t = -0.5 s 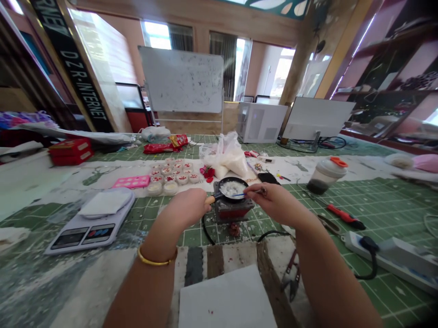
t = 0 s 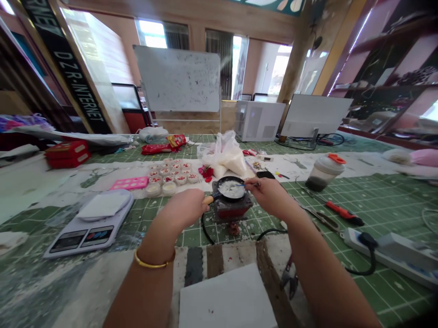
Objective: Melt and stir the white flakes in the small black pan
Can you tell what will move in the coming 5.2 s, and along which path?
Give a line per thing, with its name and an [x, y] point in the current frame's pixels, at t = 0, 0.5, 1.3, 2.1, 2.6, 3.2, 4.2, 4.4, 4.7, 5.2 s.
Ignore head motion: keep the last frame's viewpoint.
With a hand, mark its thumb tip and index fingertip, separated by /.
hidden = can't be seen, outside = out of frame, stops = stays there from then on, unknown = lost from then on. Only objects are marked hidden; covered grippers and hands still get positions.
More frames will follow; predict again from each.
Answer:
thin blue stirring tool: [249, 184] [241, 193] [239, 188] [254, 186] [241, 189] [244, 194] [234, 195] [243, 186] [239, 187] [243, 186]
right hand: [248, 188]/[244, 191] [243, 190]/[237, 192] [245, 190]/[239, 190] [248, 187]/[244, 190] [247, 189]/[242, 191] [246, 189]/[240, 192] [235, 194]/[229, 193] [242, 189]/[237, 189] [240, 187]/[235, 186] [239, 189]/[234, 189]

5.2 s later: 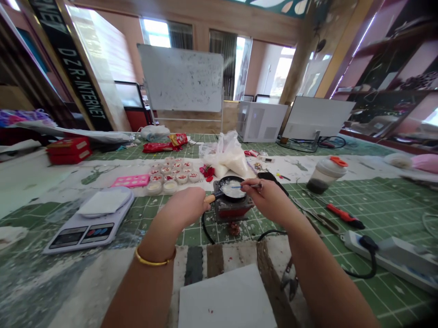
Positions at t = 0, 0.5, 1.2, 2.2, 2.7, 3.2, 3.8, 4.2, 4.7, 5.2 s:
thin blue stirring tool: [246, 186] [251, 182] [260, 186] [240, 193] [253, 186] [242, 192] [256, 182] [258, 180] [252, 164] [253, 162]
left hand: [211, 203]/[200, 210] [210, 204]/[199, 210] [209, 205]/[200, 210] [209, 204]/[198, 210] [209, 206]/[199, 210] [211, 204]/[200, 210] [213, 202]/[200, 210] [209, 205]/[200, 211] [212, 202]/[202, 208] [215, 192]/[206, 206]
right hand: [242, 188]/[236, 188] [252, 183]/[248, 186] [257, 183]/[254, 191] [244, 191]/[238, 192] [247, 189]/[243, 191] [246, 191]/[242, 193] [260, 173]/[258, 180] [265, 170]/[263, 176] [252, 159]/[250, 166] [252, 158]/[252, 164]

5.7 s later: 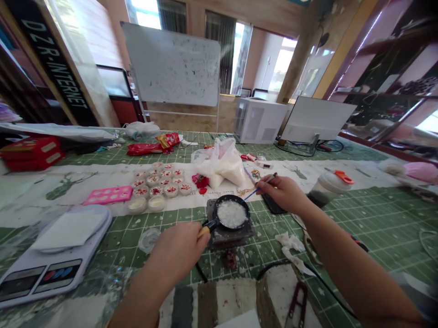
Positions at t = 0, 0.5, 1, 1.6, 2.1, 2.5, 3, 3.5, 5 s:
thin blue stirring tool: [259, 187] [264, 202] [265, 216] [254, 210] [237, 211] [226, 194] [231, 192] [237, 187] [248, 205]
right hand: [260, 185]/[258, 193] [266, 206]/[263, 206] [266, 217]/[261, 216] [254, 218]/[247, 217] [230, 212]/[234, 222] [219, 187]/[225, 195] [227, 186]/[229, 194] [240, 183]/[239, 191] [247, 212]/[241, 216]

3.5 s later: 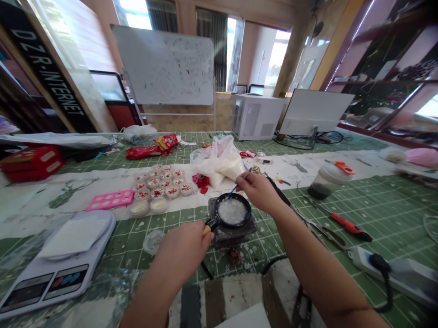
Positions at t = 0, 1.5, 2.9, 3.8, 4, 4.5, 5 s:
thin blue stirring tool: [238, 185] [249, 202] [245, 221] [239, 221] [253, 221] [255, 212] [242, 206]
right hand: [241, 181]/[240, 188] [248, 209]/[244, 213] [253, 220]/[244, 221] [249, 221]/[240, 221] [250, 220]/[242, 221] [248, 216]/[241, 217] [249, 214]/[241, 214]

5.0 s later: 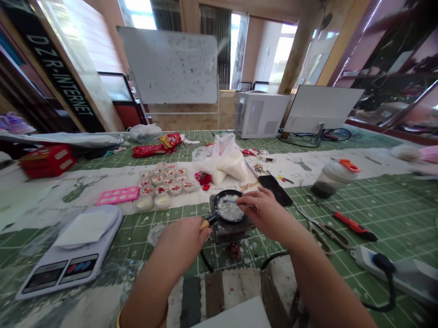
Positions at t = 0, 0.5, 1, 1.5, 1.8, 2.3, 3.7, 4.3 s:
thin blue stirring tool: [241, 202] [247, 219] [257, 207] [244, 205] [240, 205] [250, 219] [254, 203] [253, 202]

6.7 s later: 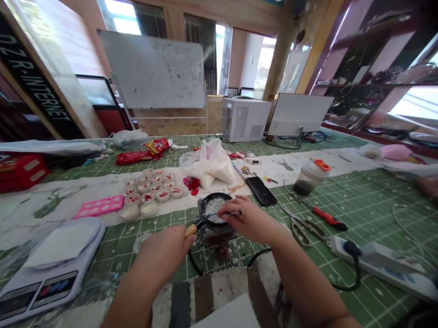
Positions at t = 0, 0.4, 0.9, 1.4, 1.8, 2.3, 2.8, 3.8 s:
thin blue stirring tool: [224, 213] [230, 203] [232, 218] [223, 206] [226, 207] [223, 209] [240, 203] [234, 215]
right hand: [229, 212]/[223, 214] [234, 209]/[229, 211] [230, 213]/[225, 215] [224, 205]/[217, 205] [223, 206]/[217, 206] [224, 210]/[217, 210] [232, 208]/[228, 211] [233, 214]/[226, 214]

